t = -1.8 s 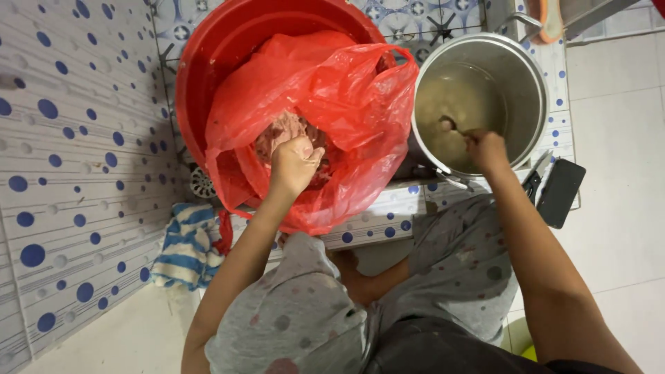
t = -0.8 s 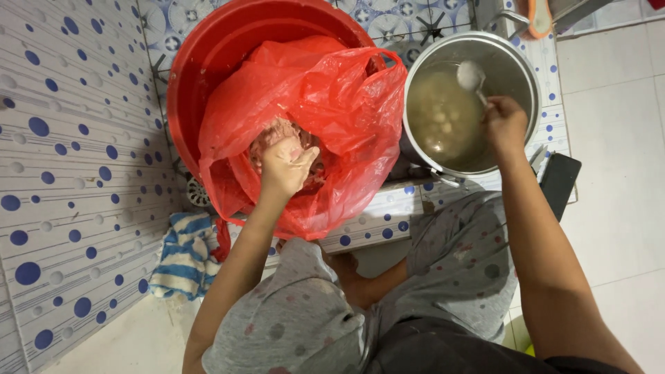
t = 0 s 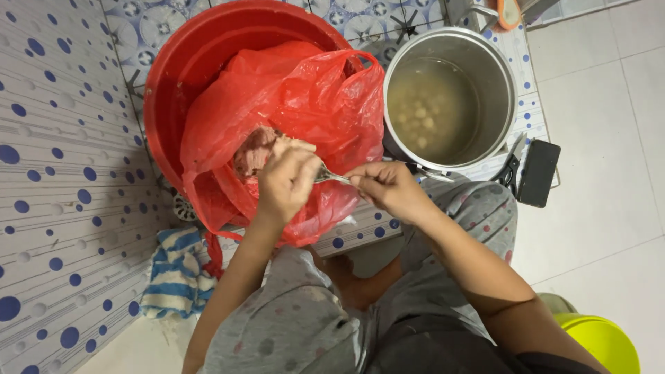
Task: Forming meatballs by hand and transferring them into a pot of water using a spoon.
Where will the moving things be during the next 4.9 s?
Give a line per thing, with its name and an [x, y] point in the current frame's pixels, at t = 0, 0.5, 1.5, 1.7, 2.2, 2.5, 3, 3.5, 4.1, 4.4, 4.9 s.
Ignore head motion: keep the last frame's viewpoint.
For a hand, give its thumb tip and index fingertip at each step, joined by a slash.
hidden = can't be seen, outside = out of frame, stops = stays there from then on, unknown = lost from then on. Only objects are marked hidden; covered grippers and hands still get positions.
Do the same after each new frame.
metal spoon: [328, 176] [345, 154] [358, 143] [357, 143] [358, 140] [323, 143] [297, 161] [408, 110] [437, 111] [444, 109] [450, 110]
handful of pink meat paste: [291, 151] [268, 161] [279, 159] [279, 153] [282, 156] [290, 162] hidden hidden hidden hidden hidden
meatball: hidden hidden hidden hidden hidden [287, 158] [287, 160] [400, 104] hidden hidden hidden
left hand: [315, 161]/[317, 159] [294, 153]/[280, 151] [295, 159]/[289, 152] [303, 159]/[294, 142] [302, 152]/[302, 155] [321, 164]/[304, 148] [301, 163]/[299, 163] [283, 183]/[287, 156] [280, 190]/[280, 186] [276, 200]/[274, 194] [288, 159]/[295, 150]
right hand: [353, 178]/[344, 179] [382, 171]/[371, 165] [393, 164]/[385, 159] [392, 164]/[385, 159] [396, 162]/[387, 156] [368, 170]/[355, 165] [330, 184]/[322, 182] [438, 132]/[434, 129] [455, 122]/[446, 118] [467, 126]/[461, 117] [476, 131]/[469, 123]

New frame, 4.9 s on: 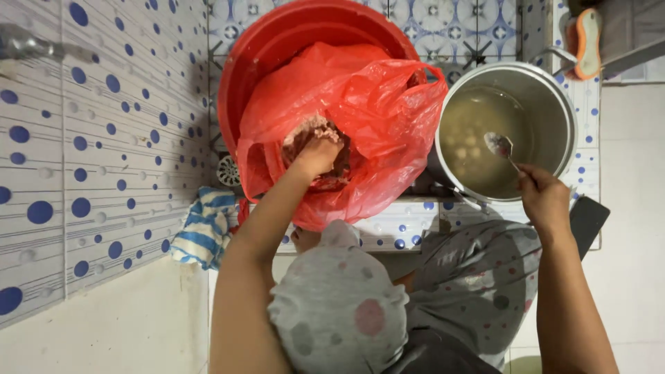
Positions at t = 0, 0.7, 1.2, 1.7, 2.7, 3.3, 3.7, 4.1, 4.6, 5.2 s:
metal spoon: [502, 149] [503, 136] [504, 150] [523, 155] [404, 178] [410, 172] [352, 156] [371, 156] [406, 146] [405, 147]
handful of pink meat paste: hidden hidden hidden [332, 153] [325, 150] [336, 161] [336, 166] [330, 158] stops
left hand: [330, 158]/[339, 150] [342, 168]/[337, 164] [341, 187]/[333, 186] [331, 166]/[331, 164] [312, 133]/[322, 147] [367, 176]/[348, 169] [332, 136]/[343, 141] [336, 138]/[335, 137] [351, 158]/[342, 153] [349, 151]/[338, 146]
right hand: [523, 175]/[518, 167] [523, 164]/[517, 156] [523, 178]/[517, 170] [541, 185]/[535, 177] [431, 206]/[425, 194] [439, 203]/[432, 193] [392, 189]/[380, 183] [403, 193]/[388, 182] [430, 182]/[423, 170] [429, 183]/[422, 170]

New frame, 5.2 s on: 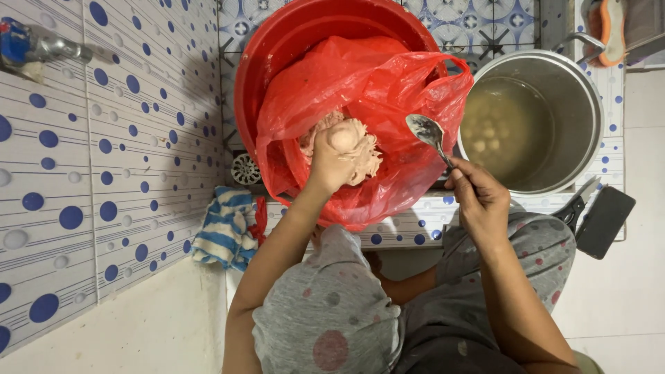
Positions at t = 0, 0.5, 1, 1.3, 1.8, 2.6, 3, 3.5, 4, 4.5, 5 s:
metal spoon: [429, 134] [429, 135] [431, 134] [431, 134] [422, 125] [380, 152] [496, 127] [531, 95] [390, 157] [427, 145] [428, 143]
handful of pink meat paste: [355, 151] [359, 145] [356, 144] [359, 148] [360, 144] [359, 148] [359, 149] [361, 157] [348, 119] [354, 154] [357, 154]
meatball: hidden hidden hidden hidden hidden [368, 147] [485, 122] hidden hidden hidden hidden
left hand: [370, 141]/[358, 136] [380, 132]/[376, 122] [371, 127]/[372, 124] [374, 136]/[366, 132] [388, 136]/[379, 120] [371, 149]/[368, 146] [370, 141]/[352, 152] [375, 138]/[355, 144] [399, 152]/[394, 126] [370, 144]/[360, 134] [382, 140]/[378, 131]
right hand: [455, 170]/[448, 158] [454, 171]/[447, 158] [458, 170]/[451, 157] [456, 171]/[451, 158] [453, 164]/[444, 151] [416, 172]/[405, 166] [520, 153]/[515, 151] [540, 133]/[535, 124] [417, 178]/[407, 173] [456, 173]/[448, 166] [458, 170]/[450, 164]

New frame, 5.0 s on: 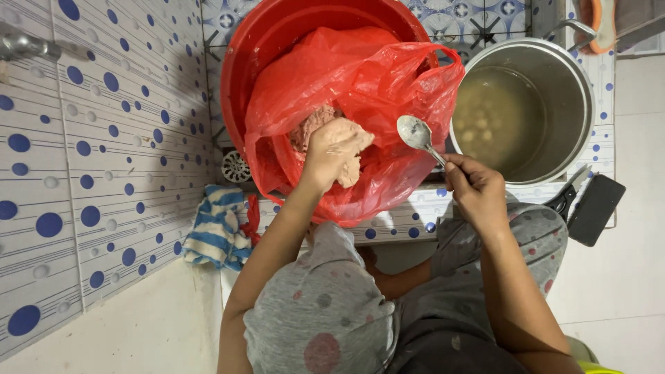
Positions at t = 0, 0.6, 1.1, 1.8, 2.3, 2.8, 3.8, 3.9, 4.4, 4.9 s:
metal spoon: [419, 137] [418, 137] [418, 137] [421, 135] [375, 123] [374, 152] [443, 124] [397, 155] [365, 171] [397, 159]
handful of pink meat paste: [347, 151] [345, 146] [345, 143] [347, 143] [359, 157] [357, 154] [354, 149] [353, 145] [342, 136] [334, 141]
left hand: [372, 135]/[367, 126] [363, 132]/[361, 121] [355, 136]/[355, 138] [362, 124]/[360, 137] [372, 147]/[366, 149] [360, 150]/[362, 144] [359, 125]/[346, 131] [357, 129]/[348, 123] [362, 131]/[355, 129] [315, 109]/[335, 129]
right hand: [450, 164]/[442, 158] [450, 165]/[442, 157] [449, 165]/[441, 157] [452, 166]/[444, 157] [415, 161]/[399, 151] [405, 172]/[395, 167] [476, 160]/[476, 173] [434, 185]/[427, 183] [398, 191]/[387, 184] [428, 181]/[419, 174]

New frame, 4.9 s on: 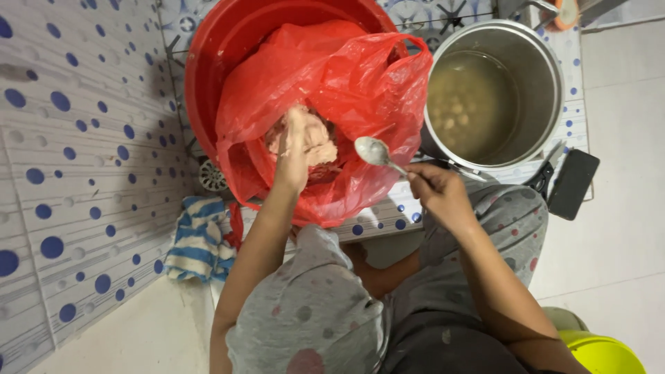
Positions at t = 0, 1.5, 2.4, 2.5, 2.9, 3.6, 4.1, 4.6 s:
metal spoon: [377, 155] [379, 150] [379, 147] [379, 148] [384, 141] [328, 140] [450, 109] [507, 72]
handful of pink meat paste: [312, 141] [310, 140] [313, 141] [312, 143] [309, 141] [316, 142] [320, 142] [319, 153]
meatball: hidden hidden hidden hidden hidden [314, 140] [439, 101] hidden
left hand: [289, 110]/[312, 129] [332, 135]/[328, 120] [329, 135]/[322, 129] [329, 142]/[320, 140] [318, 124]/[322, 123] [332, 145]/[329, 144] [326, 136]/[321, 143] [335, 140]/[317, 148]
right hand: [411, 174]/[401, 168] [415, 172]/[406, 167] [416, 171]/[407, 166] [415, 171]/[407, 166] [421, 166]/[413, 161] [366, 170]/[352, 165] [483, 134]/[475, 126] [516, 106]/[512, 93]

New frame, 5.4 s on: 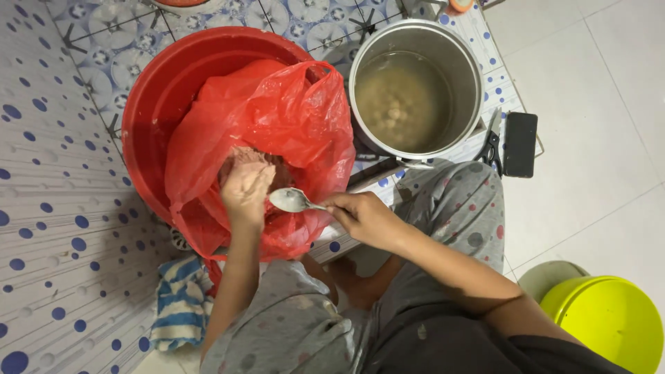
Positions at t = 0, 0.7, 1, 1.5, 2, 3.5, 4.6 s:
metal spoon: [295, 202] [382, 207] [422, 219] [491, 242] [500, 231] [329, 213] [379, 118]
handful of pink meat paste: [250, 172] [173, 136] [187, 134] [251, 214] [266, 224] hidden [293, 190]
left hand: [271, 166]/[264, 162] [203, 67]/[183, 105] [237, 80]/[154, 133] [267, 184]/[255, 173] [265, 180]/[270, 213] [310, 194]/[309, 191] [286, 149]/[283, 168]
right hand: [328, 209]/[317, 206] [417, 224]/[406, 218] [459, 241]/[446, 232] [525, 268]/[514, 261] [532, 262]/[519, 253] [364, 226]/[351, 227] [411, 133]/[409, 132]

